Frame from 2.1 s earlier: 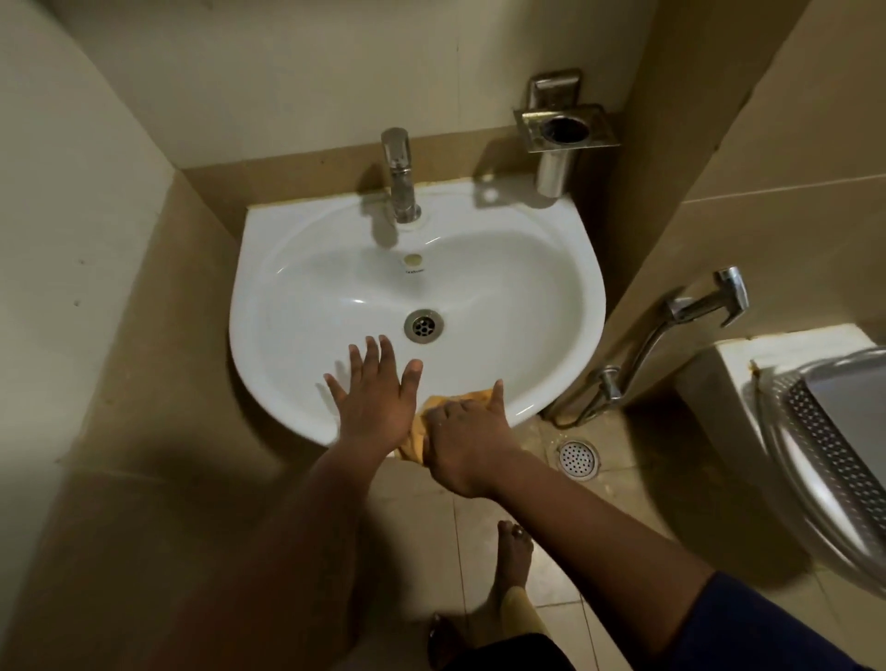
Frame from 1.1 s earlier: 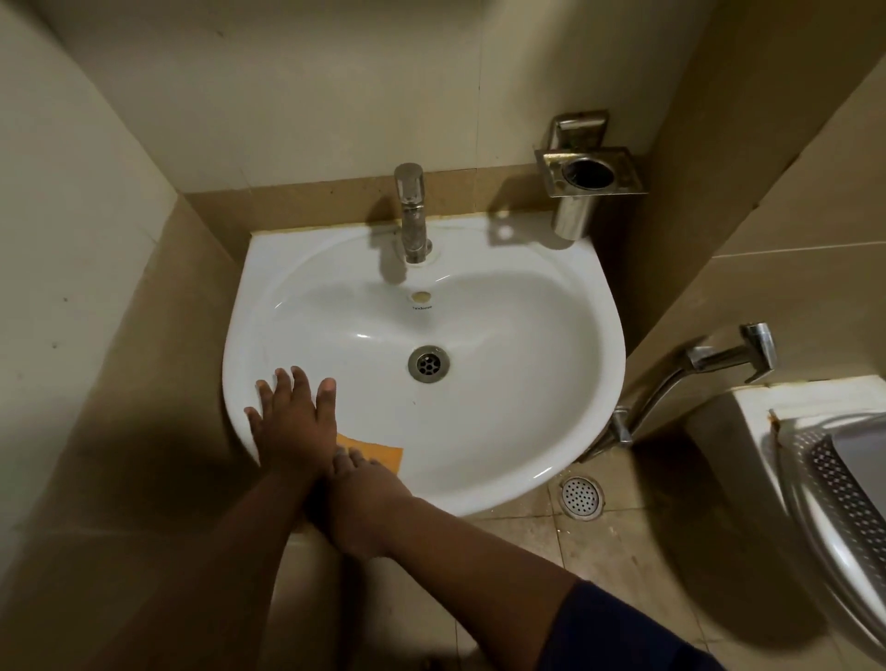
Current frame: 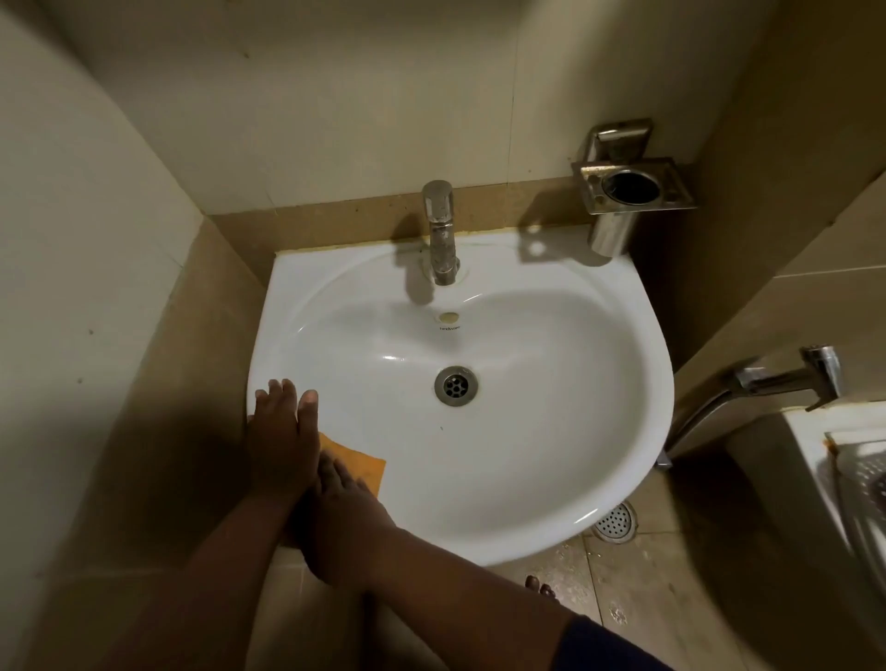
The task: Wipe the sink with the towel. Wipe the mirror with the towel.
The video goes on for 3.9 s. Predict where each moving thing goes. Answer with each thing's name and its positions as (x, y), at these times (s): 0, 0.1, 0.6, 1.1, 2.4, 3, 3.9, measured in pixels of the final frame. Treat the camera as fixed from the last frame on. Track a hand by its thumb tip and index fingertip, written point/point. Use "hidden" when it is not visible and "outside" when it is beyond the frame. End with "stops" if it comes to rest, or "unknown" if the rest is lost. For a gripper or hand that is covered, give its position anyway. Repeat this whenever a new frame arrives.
orange towel: (349, 468) (349, 467) (326, 405) (338, 449) (442, 399) outside hidden
left hand: (313, 393)/(286, 384) (307, 392)/(284, 378) (287, 352)/(286, 358) (303, 386)/(286, 377) (397, 392)/(394, 351) outside unknown
right hand: (307, 532)/(297, 467) (302, 529)/(299, 460) (250, 453)/(288, 379) (275, 505)/(283, 446) (489, 414)/(431, 328) outside unknown

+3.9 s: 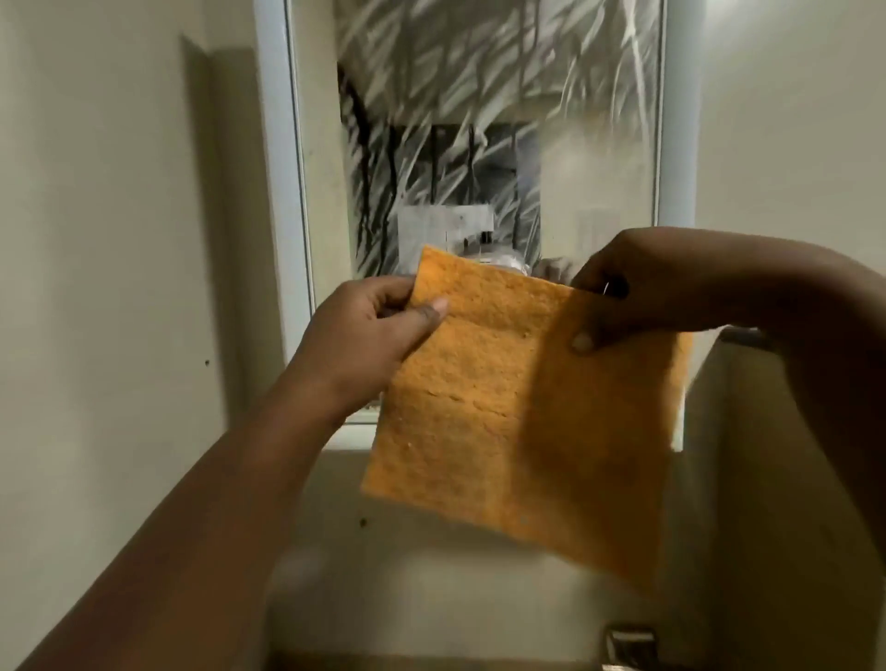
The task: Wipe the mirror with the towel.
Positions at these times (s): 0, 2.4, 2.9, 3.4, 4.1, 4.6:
orange towel: (526, 412) (418, 1) (441, 8) (427, 46) (440, 28) (447, 54)
left hand: (450, 288)/(459, 300) outside outside outside outside (264, 9)/outside
right hand: (563, 339)/(560, 319) (319, 9)/outside (350, 32)/outside (328, 74)/outside (366, 11)/outside (372, 61)/outside

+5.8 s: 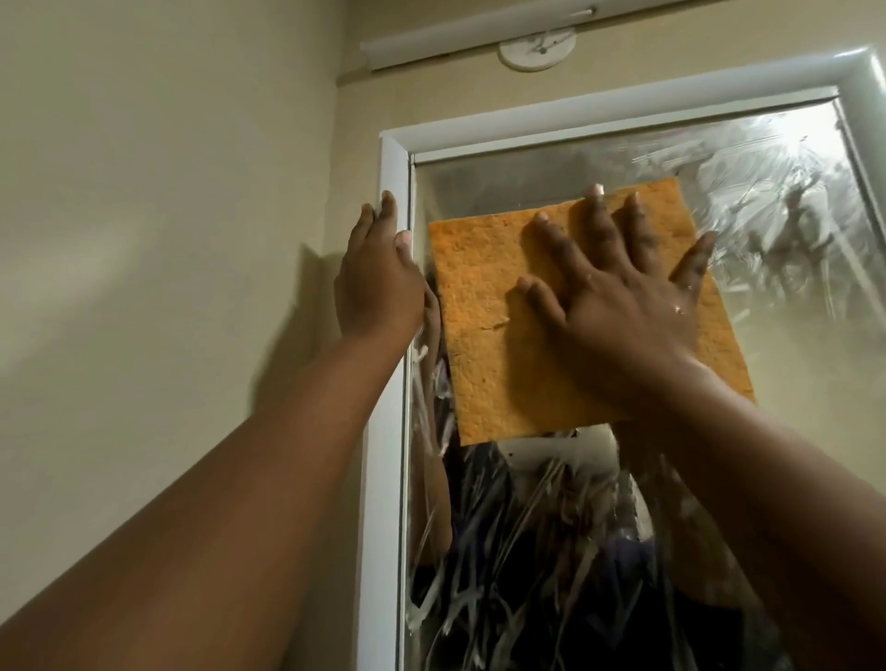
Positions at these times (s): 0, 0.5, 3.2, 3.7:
orange towel: (581, 311) (544, 323) (499, 553) (545, 569)
left hand: (391, 229)/(378, 186) (393, 241)/(385, 195) (382, 337)/(373, 294) (382, 350)/(373, 304)
right hand: (521, 274)/(539, 202) (461, 301)/(509, 210) (434, 571)/(411, 478) (465, 544)/(446, 458)

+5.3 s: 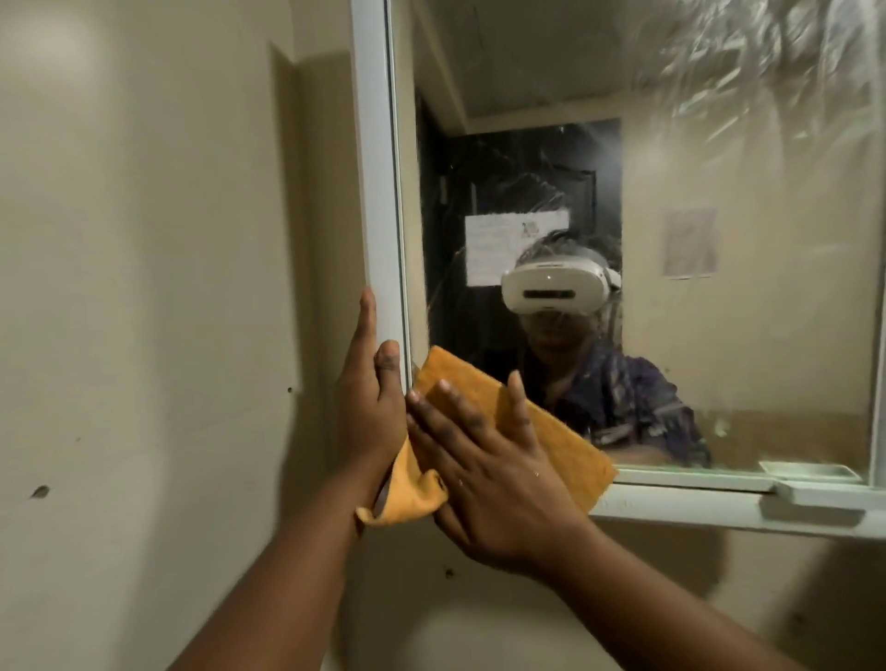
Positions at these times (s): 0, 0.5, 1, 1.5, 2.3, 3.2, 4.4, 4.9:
orange towel: (491, 436) (535, 484) (618, 497) (637, 490) (571, 430) (610, 381) (781, 413) (853, 382)
left hand: (389, 340)/(363, 287) (394, 363)/(365, 311) (394, 383)/(366, 337) (393, 398)/(365, 353) (474, 411)/(428, 366) (508, 403)/(458, 348) (678, 451)/(616, 369) (669, 455)/(612, 373)
right hand: (424, 488)/(417, 415) (490, 523)/(472, 442) (561, 507)/(592, 435) (587, 505)/(598, 425) (530, 436)/(520, 361) (542, 406)/(538, 325) (716, 426)/(745, 334) (808, 387)/(868, 296)

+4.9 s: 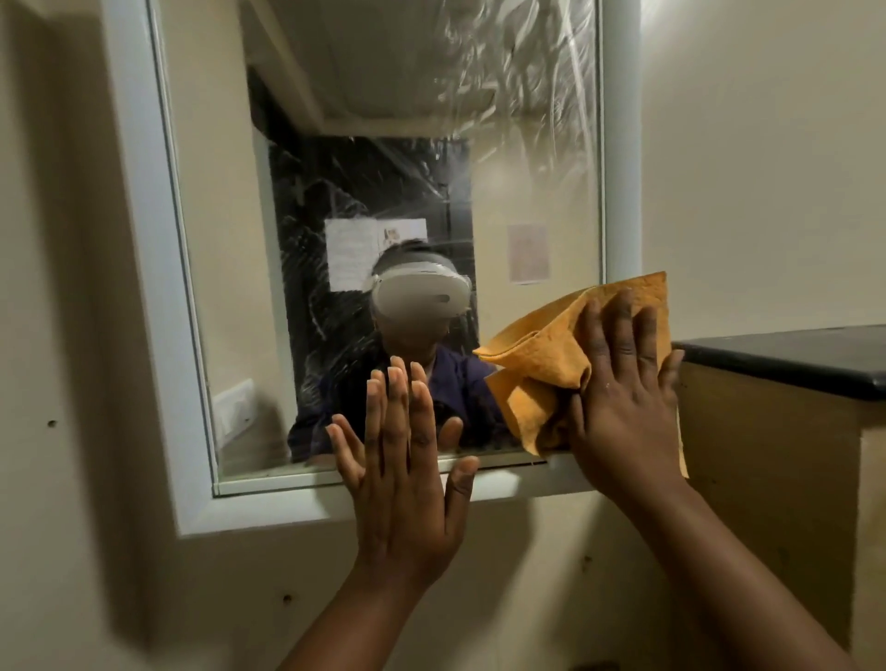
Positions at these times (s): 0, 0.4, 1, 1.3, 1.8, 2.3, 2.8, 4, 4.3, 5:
orange towel: (588, 367) (529, 386) (598, 381) (597, 386) (550, 362) (524, 371) (505, 307) (526, 220) (549, 263) (377, 309)
left hand: (461, 444)/(412, 373) (460, 444)/(407, 373) (477, 445)/(425, 372) (498, 444)/(445, 367) (474, 436)/(406, 370) (471, 431)/(406, 367) (462, 419)/(398, 351) (435, 408)/(369, 340) (435, 408)/(370, 339) (334, 391)/(260, 328)
right hand: (561, 373)/(596, 299) (469, 415)/(502, 334) (576, 400)/(605, 324) (559, 396)/(598, 321) (499, 378)/(522, 296) (464, 412)/(470, 328) (455, 323)/(451, 248) (471, 218)/(485, 142) (491, 264)/(510, 186) (315, 335)/(306, 260)

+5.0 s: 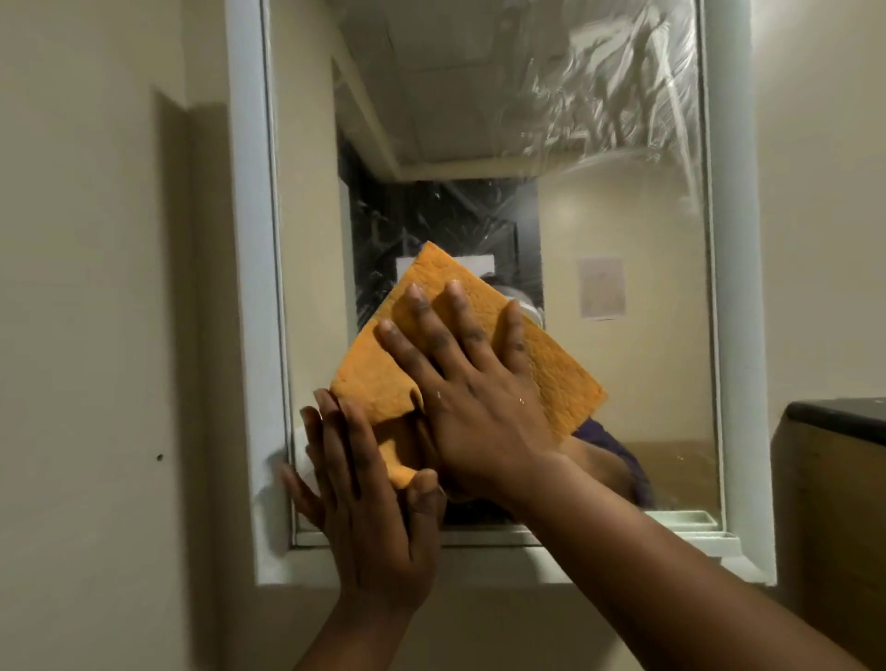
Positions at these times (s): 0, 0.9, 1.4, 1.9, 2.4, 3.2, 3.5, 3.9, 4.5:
orange towel: (457, 362) (542, 250) (406, 260) (504, 171) (531, 262) (541, 77) (581, 130) (476, 98) (549, 50)
left hand: (414, 451)/(345, 383) (334, 298)/(252, 247) (322, 280)/(247, 224) (323, 220)/(254, 165) (338, 206)/(258, 159) (342, 117)/(255, 71) (342, 112)/(257, 70) (355, 96)/(276, 48) (366, 60)/(282, 23)
right hand: (395, 388)/(389, 313) (493, 256)/(506, 168) (320, 267)/(328, 189) (433, 160)/(454, 85) (469, 262)/(490, 184) (486, 49)/outside (528, 111)/(556, 21) (412, 81)/outside (506, 20)/outside

